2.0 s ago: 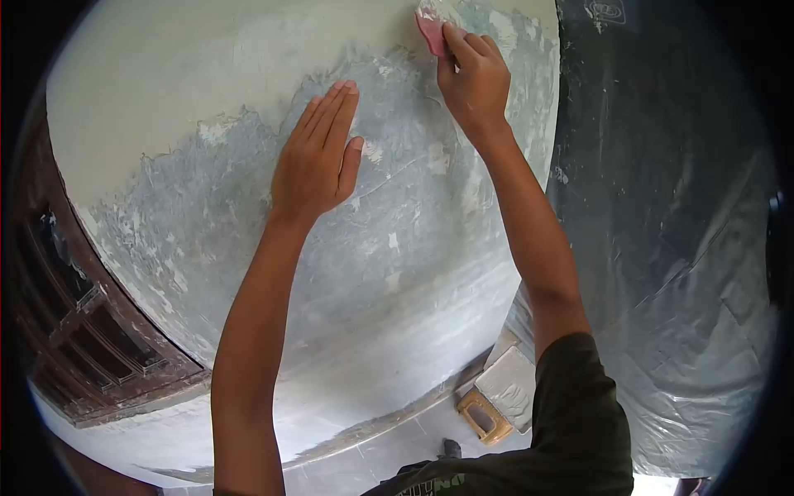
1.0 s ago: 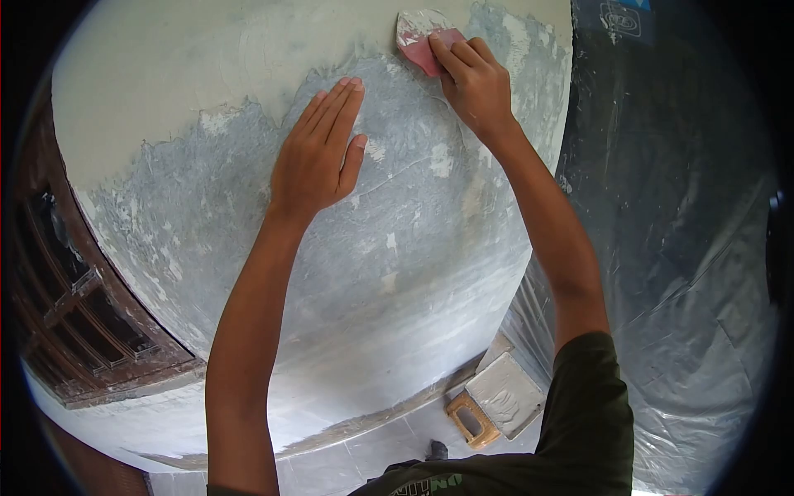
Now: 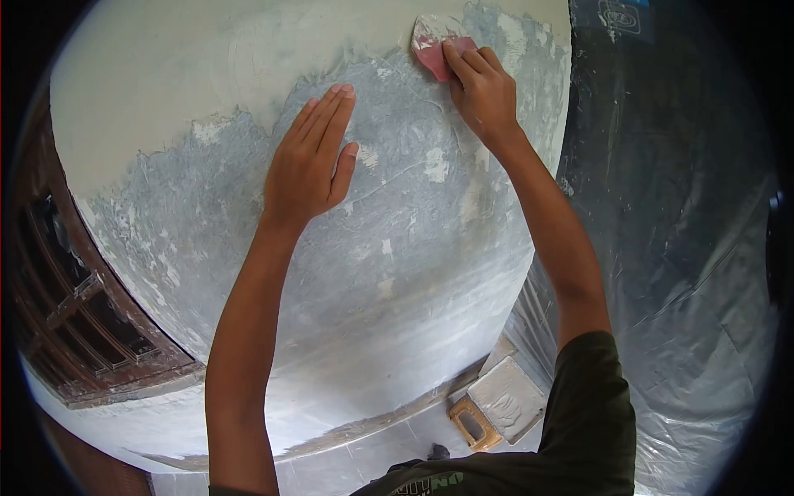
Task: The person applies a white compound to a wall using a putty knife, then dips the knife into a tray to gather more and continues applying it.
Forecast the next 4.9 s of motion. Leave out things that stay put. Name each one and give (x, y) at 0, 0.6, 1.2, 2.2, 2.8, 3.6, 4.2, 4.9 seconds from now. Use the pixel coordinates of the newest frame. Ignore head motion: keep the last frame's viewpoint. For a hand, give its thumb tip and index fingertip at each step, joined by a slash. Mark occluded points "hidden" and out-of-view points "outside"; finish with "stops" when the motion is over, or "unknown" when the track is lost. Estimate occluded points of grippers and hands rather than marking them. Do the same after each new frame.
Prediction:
pink plastic putty knife: (439, 45) (445, 93) (466, 42) (439, 28) (423, 21) (378, 84) (434, 31) (425, 61)
right hand: (457, 75)/(446, 46) (465, 116)/(452, 84) (475, 74)/(472, 50) (440, 61)/(441, 55) (429, 51)/(429, 45) (394, 116)/(386, 87) (443, 71)/(435, 41) (442, 94)/(427, 64)

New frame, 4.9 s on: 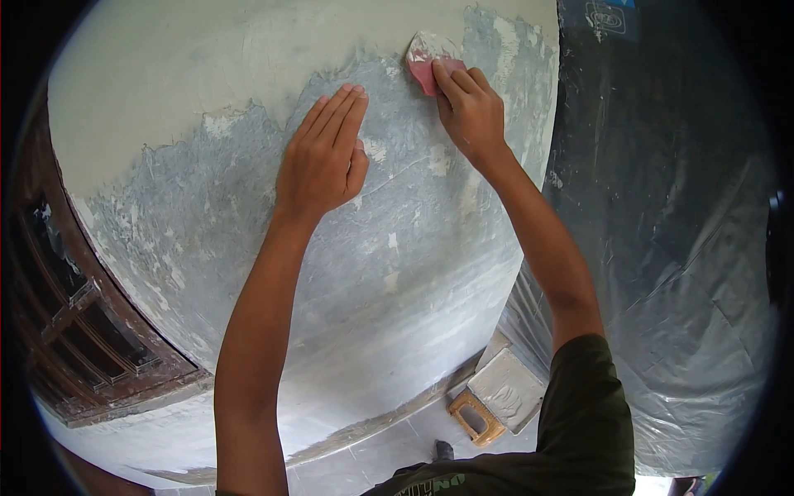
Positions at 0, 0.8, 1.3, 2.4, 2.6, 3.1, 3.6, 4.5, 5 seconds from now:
pink plastic putty knife: (431, 61) (446, 28) (456, 24) (554, 292) (547, 320) (514, 393) (486, 409) (512, 412) (493, 404)
right hand: (445, 92)/(433, 64) (452, 62)/(450, 37) (462, 49)/(462, 31) (559, 296)/(555, 290) (550, 325)/(547, 319) (515, 400)/(517, 399) (485, 419)/(484, 418) (513, 414)/(511, 412) (501, 404)/(497, 402)

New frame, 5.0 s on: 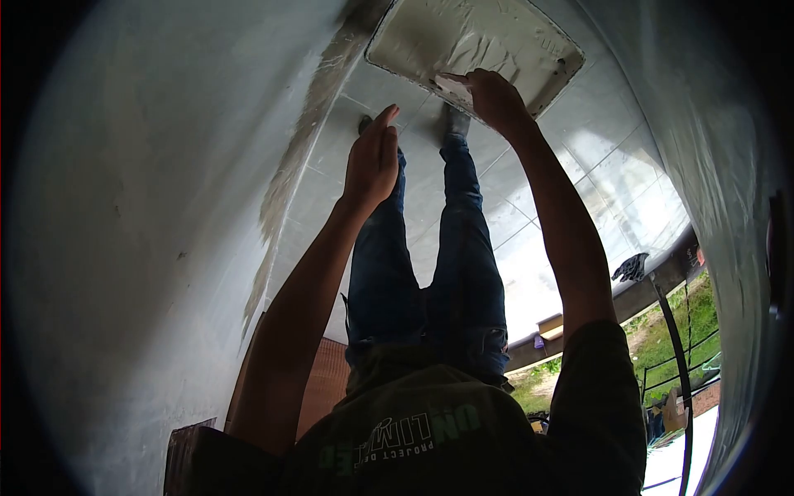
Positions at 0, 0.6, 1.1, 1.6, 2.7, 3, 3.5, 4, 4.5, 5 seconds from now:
pink plastic putty knife: (454, 88) (478, 73) (492, 74) (457, 77) (284, 232) hidden hidden hidden hidden hidden
right hand: (475, 88)/(463, 80) (493, 76)/(475, 49) (502, 79)/(494, 56) (474, 75)/(452, 54) (415, 331)/(244, 94) unknown

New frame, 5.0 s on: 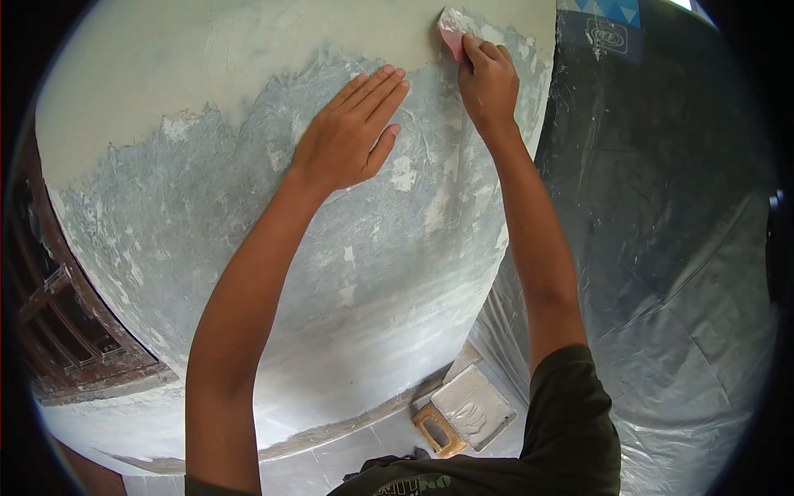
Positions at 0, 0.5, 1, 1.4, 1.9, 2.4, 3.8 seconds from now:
pink plastic putty knife: (455, 31) (455, 30) (444, 32) (456, 24) (455, 27) (459, 32) (444, 55)
left hand: (388, 123)/(405, 81) (372, 131)/(387, 93) (374, 131)/(387, 95) (377, 130)/(385, 96) (370, 129)/(386, 94) stops
right hand: (467, 57)/(463, 35) (465, 54)/(464, 34) (458, 59)/(456, 46) (465, 52)/(463, 34) (467, 53)/(463, 29) (469, 58)/(468, 41) (453, 79)/(454, 61)

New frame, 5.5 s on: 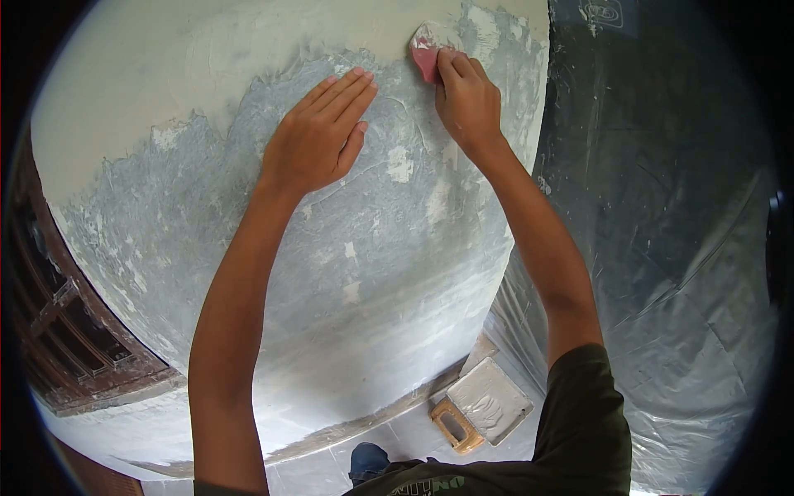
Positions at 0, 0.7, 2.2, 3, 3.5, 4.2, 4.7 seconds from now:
pink plastic putty knife: (427, 52) (434, 50) (437, 11) (429, 33) (434, 13) (417, 29) (400, 68)
right hand: (444, 78)/(436, 53) (448, 78)/(442, 51) (448, 37)/(444, 19) (442, 66)/(435, 40) (438, 45)/(438, 25) (429, 54)/(427, 32) (420, 85)/(414, 65)

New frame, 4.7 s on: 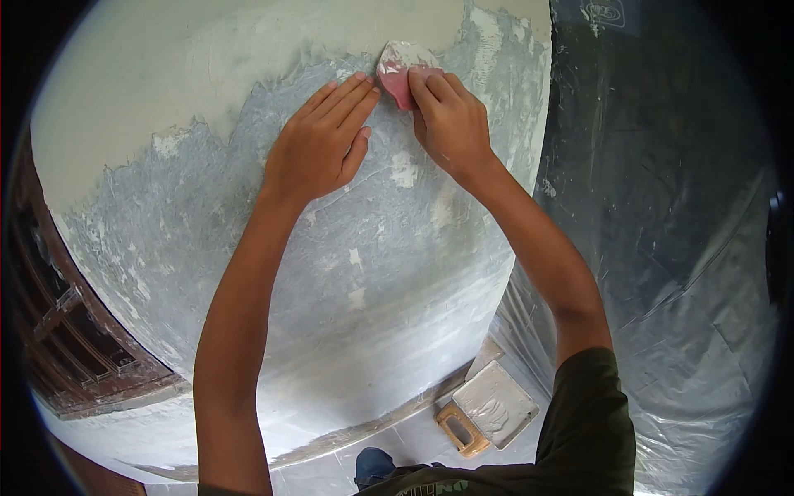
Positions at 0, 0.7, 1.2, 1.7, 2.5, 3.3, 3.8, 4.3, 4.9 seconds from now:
pink plastic putty knife: (403, 72) (439, 18) (443, 22) (449, 25) (453, 17) (428, 56) (432, 28) (432, 15) (420, 39)
right hand: (423, 89)/(417, 69) (451, 45)/(444, 19) (458, 53)/(451, 27) (463, 49)/(459, 31) (460, 44)/(455, 24) (443, 88)/(439, 64) (441, 64)/(438, 43) (439, 42)/(435, 24) (436, 69)/(430, 49)

